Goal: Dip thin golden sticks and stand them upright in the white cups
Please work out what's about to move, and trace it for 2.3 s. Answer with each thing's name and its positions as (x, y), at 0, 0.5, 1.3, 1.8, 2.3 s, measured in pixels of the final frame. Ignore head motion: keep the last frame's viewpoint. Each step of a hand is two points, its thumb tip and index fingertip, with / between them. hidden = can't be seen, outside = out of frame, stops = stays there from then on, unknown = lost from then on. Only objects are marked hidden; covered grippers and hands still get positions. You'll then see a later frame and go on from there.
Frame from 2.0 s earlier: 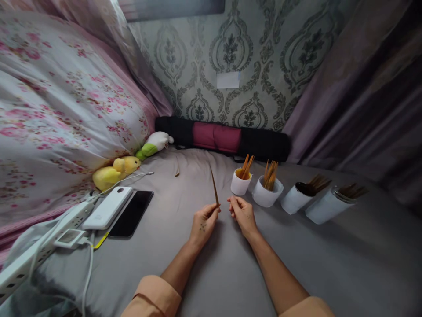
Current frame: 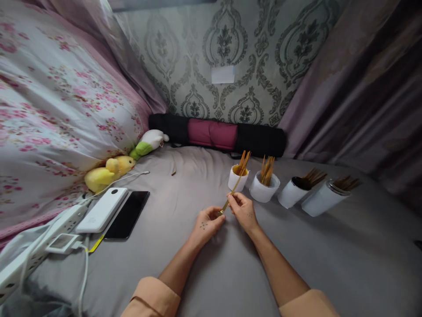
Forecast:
thin golden stick: (233, 191) (233, 194) (238, 200) (243, 199) (268, 159)
left hand: (226, 216)/(225, 212) (221, 213)/(222, 209) (220, 214)/(222, 212) (218, 212)/(221, 212) (208, 204)/(212, 205)
right hand: (229, 196)/(228, 199) (231, 196)/(228, 199) (262, 185)/(255, 187) (268, 182)/(265, 187) (297, 136)/(294, 144)

